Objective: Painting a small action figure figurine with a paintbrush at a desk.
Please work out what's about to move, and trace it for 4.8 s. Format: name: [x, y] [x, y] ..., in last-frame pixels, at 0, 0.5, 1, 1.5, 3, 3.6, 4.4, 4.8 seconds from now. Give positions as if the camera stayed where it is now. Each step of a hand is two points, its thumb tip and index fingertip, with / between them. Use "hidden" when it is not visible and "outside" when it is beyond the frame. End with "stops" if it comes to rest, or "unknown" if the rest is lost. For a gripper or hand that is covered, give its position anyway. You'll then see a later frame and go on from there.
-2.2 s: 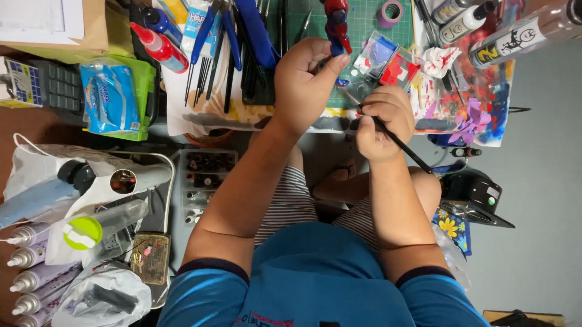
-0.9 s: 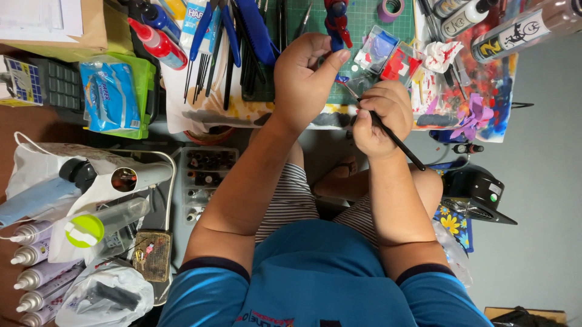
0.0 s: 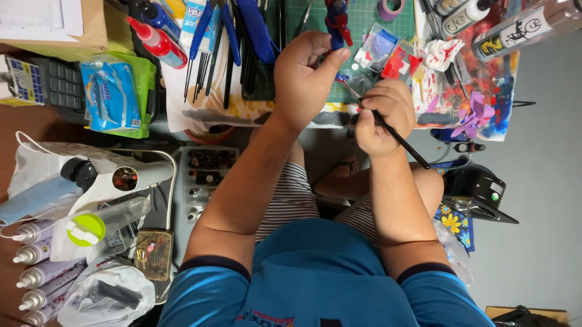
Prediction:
red and blue action figure: [336, 25] [338, 24] [337, 24] [337, 25] [337, 40] [336, 30] [343, 20] [343, 21]
black-handled paintbrush: [386, 125] [385, 125] [385, 125] [388, 124] [454, 107] [444, 106] [399, 123] [391, 122]
left hand: [343, 52]/[339, 50] [344, 50]/[338, 52] [342, 51]/[334, 53] [342, 51]/[336, 53] [344, 64]/[346, 52] [339, 58]/[346, 48] [346, 52]/[335, 56] [346, 52]/[336, 58]
right hand: [367, 107]/[368, 106] [364, 107]/[364, 106] [365, 106]/[364, 105] [370, 104]/[370, 104] [432, 87]/[428, 85] [422, 86]/[418, 85] [379, 106]/[374, 104] [372, 103]/[366, 101]

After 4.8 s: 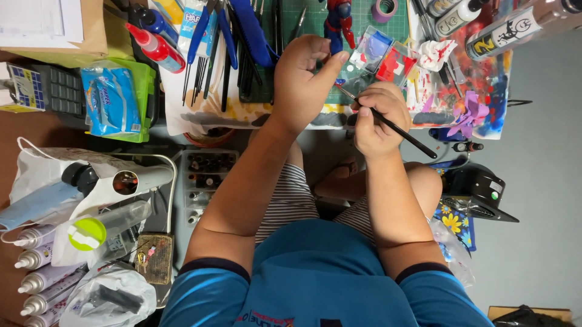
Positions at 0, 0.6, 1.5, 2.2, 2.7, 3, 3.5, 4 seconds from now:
black-handled paintbrush: [387, 122] [388, 123] [389, 123] [391, 121] [393, 122] [393, 123] [446, 103] [432, 100]
left hand: [341, 54]/[332, 60] [341, 55]/[331, 61] [342, 55]/[332, 61] [341, 55]/[332, 60] [337, 55]/[339, 56] [337, 56]/[338, 50] [330, 53]/[334, 41] [326, 51]/[337, 39]
right hand: [367, 104]/[362, 101] [370, 106]/[365, 103] [371, 106]/[366, 105] [373, 104]/[367, 102] [376, 107]/[371, 104] [375, 105]/[369, 102] [430, 86]/[428, 84] [412, 85]/[409, 86]

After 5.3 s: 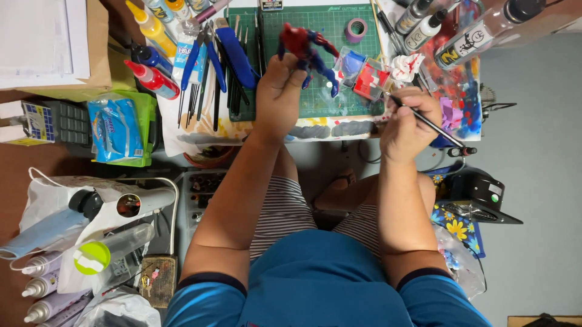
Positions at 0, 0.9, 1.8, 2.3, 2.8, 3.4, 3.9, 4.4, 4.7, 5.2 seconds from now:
red and blue action figure: [303, 50] [289, 49] stops
black-handled paintbrush: [422, 118] [378, 116] stops
left hand: [301, 72]/[307, 67] [292, 59]/[308, 51] stops
right hand: [403, 106]/[405, 103] [369, 110]/[367, 105] [362, 109]/[360, 104] stops

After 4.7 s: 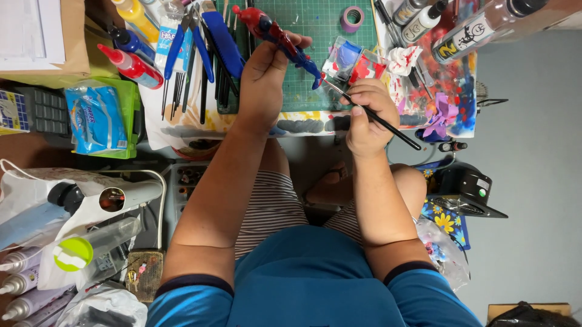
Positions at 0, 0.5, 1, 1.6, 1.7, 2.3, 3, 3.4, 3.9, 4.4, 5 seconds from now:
black-handled paintbrush: [372, 114] [373, 113] [373, 114] [403, 100] [401, 99] [367, 118] stops
right hand: [357, 104]/[353, 100] [360, 104]/[356, 100] [358, 104]/[354, 100] [383, 90]/[379, 89] [382, 91]/[377, 90] [353, 106]/[351, 103] stops

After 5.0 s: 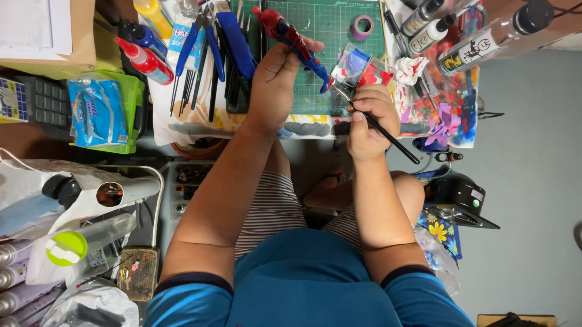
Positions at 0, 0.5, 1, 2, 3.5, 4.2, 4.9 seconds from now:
red and blue action figure: [294, 40] [294, 41] [294, 40] [294, 41] [304, 46] stops
black-handled paintbrush: [376, 124] [376, 125] [375, 125] [375, 127] [396, 123] [376, 121] [378, 122]
right hand: [359, 110]/[357, 107] [359, 112]/[356, 109] [359, 111]/[357, 108] [358, 113]/[355, 110] [380, 110]/[375, 106] [363, 107]/[358, 103] [363, 106]/[358, 103]

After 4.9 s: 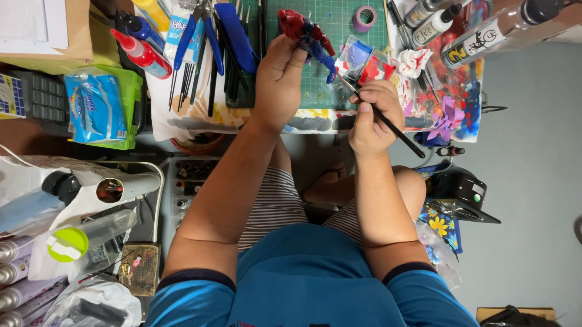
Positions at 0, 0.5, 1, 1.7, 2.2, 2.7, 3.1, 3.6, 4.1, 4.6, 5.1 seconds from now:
black-handled paintbrush: [381, 116] [381, 118] [381, 119] [381, 119] [384, 121] [387, 118] [381, 113] [381, 115] [382, 117] [384, 115] [423, 106]
right hand: [366, 100]/[361, 97] [366, 103]/[362, 100] [366, 105]/[361, 102] [365, 105]/[359, 103] [367, 106]/[363, 103] [373, 104]/[368, 101] [368, 99]/[363, 96] [367, 101]/[362, 98] [366, 102]/[361, 100] [369, 99]/[364, 97] [398, 94]/[395, 92]

